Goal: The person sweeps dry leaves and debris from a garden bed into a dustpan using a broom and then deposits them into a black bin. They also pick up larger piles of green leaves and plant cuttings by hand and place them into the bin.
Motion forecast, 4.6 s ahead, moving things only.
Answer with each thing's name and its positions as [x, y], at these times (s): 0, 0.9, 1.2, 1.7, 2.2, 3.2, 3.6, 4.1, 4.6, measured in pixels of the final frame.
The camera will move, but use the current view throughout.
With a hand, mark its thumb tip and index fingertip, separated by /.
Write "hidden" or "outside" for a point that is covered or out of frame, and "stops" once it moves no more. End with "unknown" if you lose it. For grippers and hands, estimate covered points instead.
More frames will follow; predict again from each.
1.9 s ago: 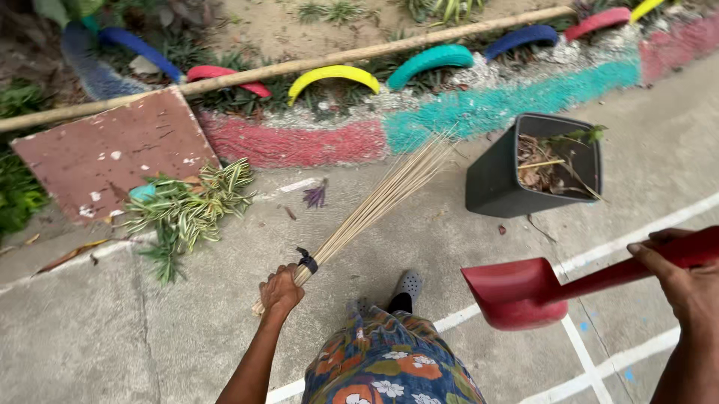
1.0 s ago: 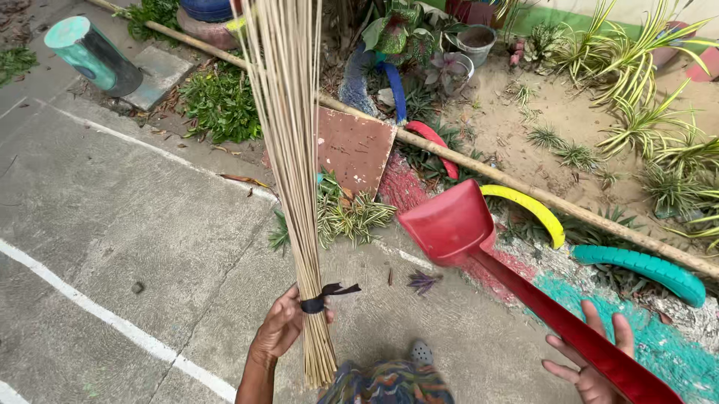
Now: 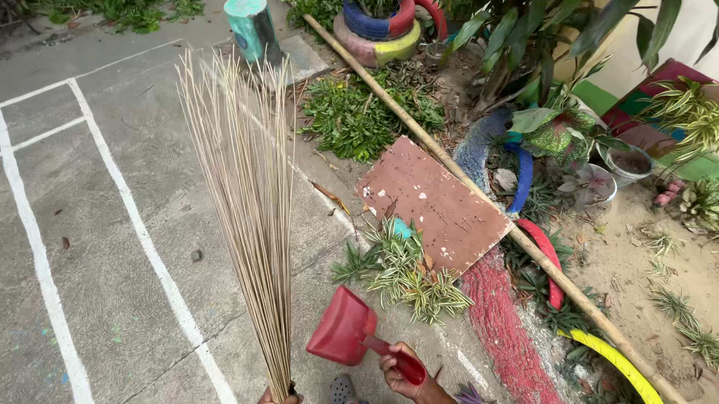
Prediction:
stick broom with black tie: [253, 247] [211, 184] [212, 151] [244, 84] [297, 52] [383, 61] [396, 89] [432, 141] [437, 218]
red long-handled dustpan: [362, 337] [272, 174] [258, 131] [271, 75] [315, 50] [397, 60] [410, 69] [462, 144] [473, 220]
left hand: [289, 386]/[285, 378] [213, 206]/[216, 210] [219, 170]/[221, 173] [234, 102]/[242, 106] [273, 79]/[285, 81] [352, 73]/[355, 81] [348, 90]/[364, 98] [376, 104]/[393, 120] [401, 131]/[406, 120]
right hand: [392, 344]/[371, 342] [287, 202]/[284, 204] [265, 160]/[265, 161] [240, 110]/[241, 115] [266, 86]/[281, 88] [338, 77]/[347, 88] [374, 81]/[374, 99] [414, 137]/[416, 141] [416, 201]/[422, 209]

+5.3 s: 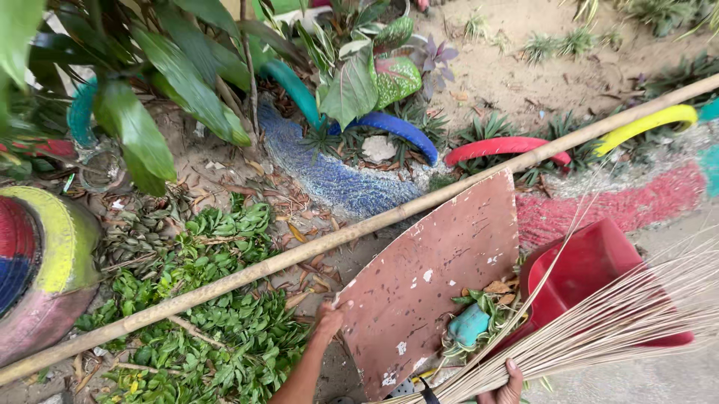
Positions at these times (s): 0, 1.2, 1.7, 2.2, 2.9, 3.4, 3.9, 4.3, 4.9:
stick broom with black tie: [567, 342] outside outside outside outside outside outside outside outside
red long-handled dustpan: [556, 297] outside outside outside outside outside outside outside outside
worn brown plywood board: [433, 275] [369, 257] [391, 287] [498, 181] outside outside outside outside outside
left hand: [354, 301]/[341, 313] [423, 278]/[421, 255] [456, 281]/[455, 264] [586, 89]/[568, 93] outside outside outside outside outside
right hand: [515, 359]/[506, 336] outside outside outside outside outside outside outside outside

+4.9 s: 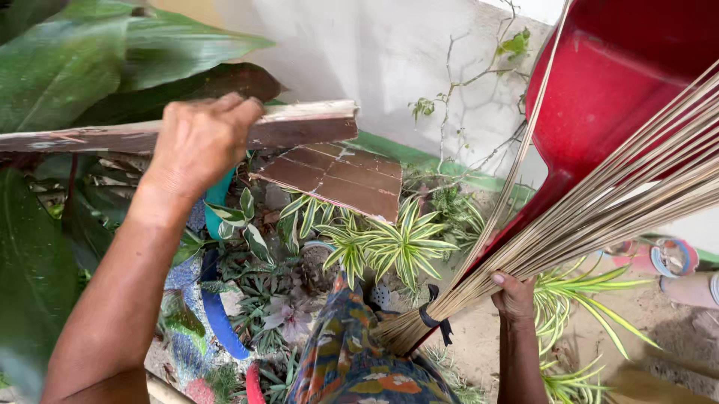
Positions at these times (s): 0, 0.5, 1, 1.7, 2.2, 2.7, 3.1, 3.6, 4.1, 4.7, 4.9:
stick broom with black tie: [567, 236] [556, 242] [544, 223] [512, 218] [508, 215] [501, 203] [498, 198] [503, 202] [510, 213] stops
red long-handled dustpan: [573, 168] [564, 177] [544, 164] [492, 164] [498, 160] [477, 157] [476, 155] [486, 159] [489, 168] [495, 164] [496, 161]
worn brown plywood board: [157, 129] [210, 189] [265, 173] [312, 189] [339, 193] [320, 168] [310, 122] [327, 107] [340, 129] [319, 111] [368, 122]
pink, green and blue painted board: [335, 180] [335, 180] [335, 180] [335, 180] [335, 180] [292, 177] [303, 135] [308, 124] [312, 136] [272, 120] [276, 110]
left hand: [235, 123]/[251, 115] [306, 210]/[316, 188] [340, 183]/[359, 167] [332, 218]/[335, 197] [302, 230]/[317, 203] [323, 178]/[336, 170] [337, 122]/[338, 126] [343, 98]/[348, 102] [347, 118]/[352, 115] [280, 92]/[290, 85] [288, 73]/[291, 65]
right hand: [493, 277]/[497, 244] [494, 278]/[499, 243] [479, 271]/[484, 243] [452, 277]/[453, 248] [457, 270]/[458, 241] [439, 269]/[444, 241] [438, 255]/[442, 229] [445, 261]/[448, 233] [447, 270]/[450, 240] [450, 269]/[455, 236] [449, 266]/[454, 232]

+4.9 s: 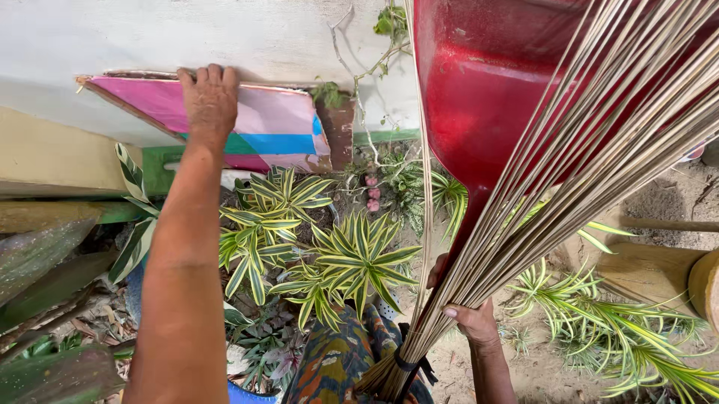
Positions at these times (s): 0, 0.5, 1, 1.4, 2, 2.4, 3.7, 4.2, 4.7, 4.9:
stick broom with black tie: [511, 230] [492, 236] [381, 234] [241, 382] outside outside outside outside outside outside
red long-handled dustpan: [483, 174] [458, 181] [348, 177] [189, 360] outside outside outside outside outside outside
worn brown plywood board: [331, 121] [357, 142] [326, 168] [326, 168] [326, 168] [326, 168] hidden hidden hidden hidden
pink, green and blue painted board: [225, 123] [258, 138] [255, 159] [255, 159] [255, 159] [255, 159] hidden hidden hidden hidden
left hand: [221, 91]/[223, 80] [285, 131]/[269, 94] outside/[357, 354] outside outside outside outside outside outside outside
right hand: [446, 310]/[446, 261] [429, 310]/[428, 270] [359, 322]/[352, 281] outside outside outside outside outside outside outside

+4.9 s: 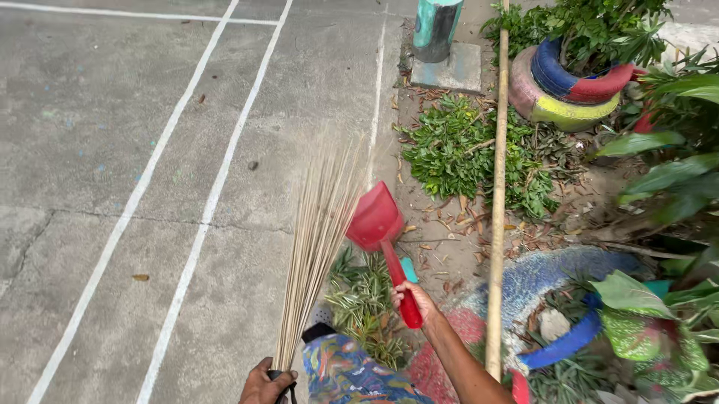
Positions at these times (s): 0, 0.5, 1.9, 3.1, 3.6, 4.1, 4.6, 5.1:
stick broom with black tie: [311, 264] [288, 151] [464, 137] [499, 193] [474, 222] [488, 251] [472, 276] [465, 273]
red long-handled dustpan: [384, 241] [343, 151] [463, 151] [505, 220] [502, 236] [502, 234] [493, 235] [491, 237]
bunch of variegated plant cuttings: [365, 297] [365, 297] [365, 297] [365, 297] [365, 297] [376, 332] [385, 338] [391, 322]
left hand: [292, 374]/[286, 373] [283, 183]/[280, 185] [427, 117]/[428, 134] [433, 189]/[443, 199] [427, 231]/[441, 240] [433, 243]/[443, 251] [425, 269]/[437, 271] [420, 262]/[434, 266]
right hand: [395, 285]/[391, 287] [344, 174]/[344, 176] [415, 112]/[419, 125] [420, 198]/[431, 209] [415, 243]/[429, 252] [398, 326]/[407, 331] [400, 349]/[398, 351] [387, 319]/[399, 316]

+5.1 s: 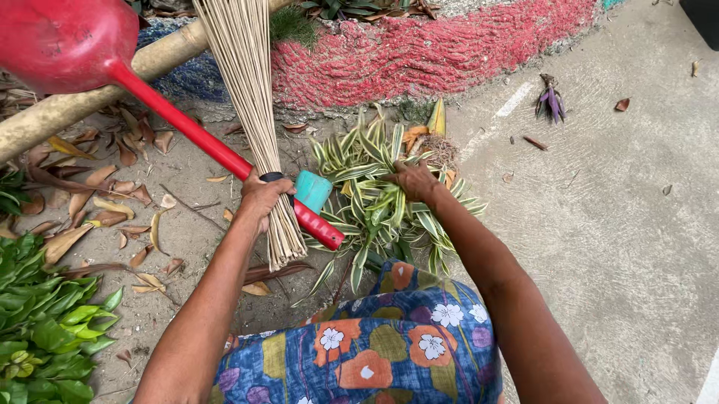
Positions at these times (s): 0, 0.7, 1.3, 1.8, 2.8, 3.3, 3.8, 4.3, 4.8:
stick broom with black tie: [249, 95] [251, 108] [259, 97] [262, 95] [250, 83] [256, 95] [258, 103] [238, 106] [230, 116]
red long-handled dustpan: [124, 76] [131, 81] [135, 82] [125, 80] [200, 128] [231, 152] [233, 157] [100, 86] [116, 99]
bunch of variegated plant cuttings: [382, 191] [377, 138] [462, 98] [613, 111] [540, 159] stops
long yellow leaf: [437, 120] [437, 120] [437, 120] [437, 120] [413, 148] [364, 187] stops
left hand: [291, 189]/[275, 169] [290, 204]/[276, 184] [302, 201]/[287, 181] [307, 197]/[274, 171] [299, 188]/[281, 168] [299, 187]/[283, 166] [298, 191]/[283, 173] [276, 204]/[262, 184] [232, 245]/[226, 220]
right hand: [402, 184]/[380, 174] [421, 135]/[419, 128] [470, 99]/[467, 99] [630, 119]/[648, 105] [417, 198]/[414, 181] [540, 232]/[553, 205] [558, 230]/[552, 212] [442, 208]/[447, 200] [299, 199]/[309, 169]

